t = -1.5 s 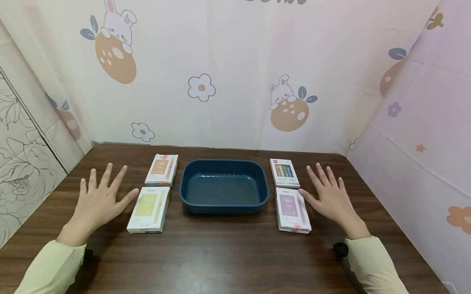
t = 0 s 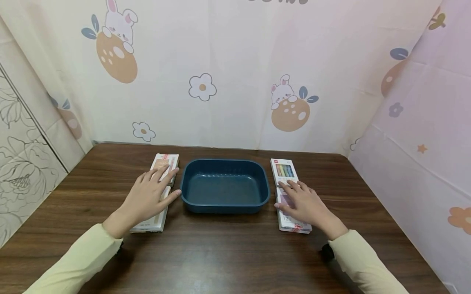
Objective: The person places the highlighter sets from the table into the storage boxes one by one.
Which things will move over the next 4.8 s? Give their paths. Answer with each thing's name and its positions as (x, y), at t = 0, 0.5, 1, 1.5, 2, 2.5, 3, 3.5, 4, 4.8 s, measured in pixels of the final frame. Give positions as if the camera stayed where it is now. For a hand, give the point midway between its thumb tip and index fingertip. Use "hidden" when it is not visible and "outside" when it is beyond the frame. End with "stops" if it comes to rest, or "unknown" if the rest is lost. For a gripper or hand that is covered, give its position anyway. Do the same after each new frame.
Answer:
purple highlighter box: (293, 210) (293, 210) (293, 210) (293, 209) (293, 210) (295, 207) (295, 194) (286, 180) (270, 179) (249, 180)
left hand: (184, 181) (194, 182) stops
right hand: (286, 195) (282, 198) (280, 199) (281, 200) (282, 200) (285, 197) (285, 184) (275, 172) (256, 171) (236, 172)

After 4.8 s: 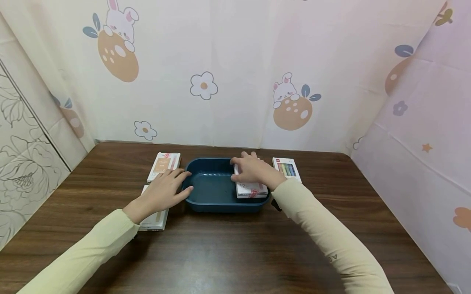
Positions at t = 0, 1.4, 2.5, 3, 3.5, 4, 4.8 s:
purple highlighter box: (250, 179) (246, 187) stops
right hand: (237, 171) (234, 183) (238, 175) (249, 165) (271, 158) (283, 161) (285, 168)

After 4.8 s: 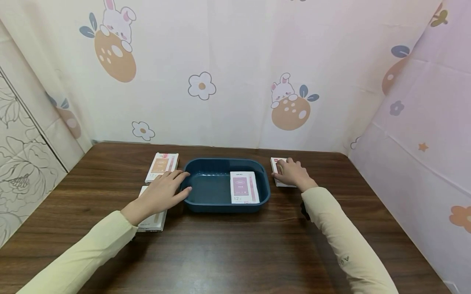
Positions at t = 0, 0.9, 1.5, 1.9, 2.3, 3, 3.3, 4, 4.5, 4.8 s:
multicolor highlighter box: (285, 171) (285, 172) (284, 170) (285, 168) (286, 165) (275, 166) (265, 170) (248, 178) (245, 182) (245, 183)
right hand: (283, 168) (283, 168) (283, 166) (284, 164) (285, 160) (273, 162) (263, 166) (244, 176) (241, 179) (241, 180)

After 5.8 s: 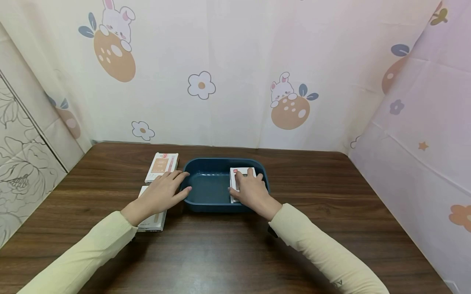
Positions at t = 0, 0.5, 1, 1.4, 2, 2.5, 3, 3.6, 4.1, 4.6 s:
right hand: (239, 181) (247, 174) (259, 168) (265, 172) (267, 176) stops

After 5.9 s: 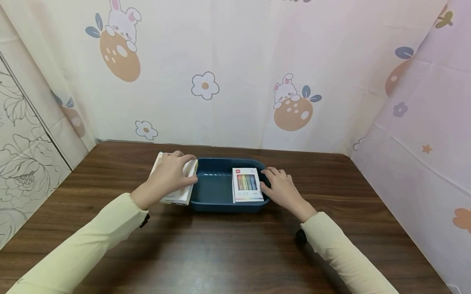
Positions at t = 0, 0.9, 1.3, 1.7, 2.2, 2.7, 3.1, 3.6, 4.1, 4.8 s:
yellow highlighter box: (180, 181) (208, 174) (209, 181) (209, 185) stops
left hand: (201, 169) (230, 162) (231, 169) (231, 174) (230, 177) (229, 179) (230, 178) (227, 175) (220, 164) (196, 155)

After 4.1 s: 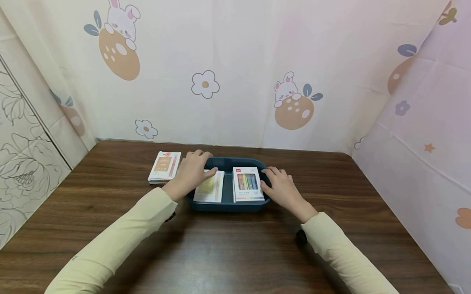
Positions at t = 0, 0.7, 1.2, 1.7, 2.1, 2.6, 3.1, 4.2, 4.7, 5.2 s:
orange highlighter box: (165, 167) (165, 167) (165, 167) (165, 167) (165, 167) (165, 167) (165, 167) (163, 163) (167, 158) (178, 159)
left hand: (221, 163) (196, 154) (184, 157) (183, 164) (184, 165) (184, 165) (183, 166) (180, 160) (184, 155) (197, 157)

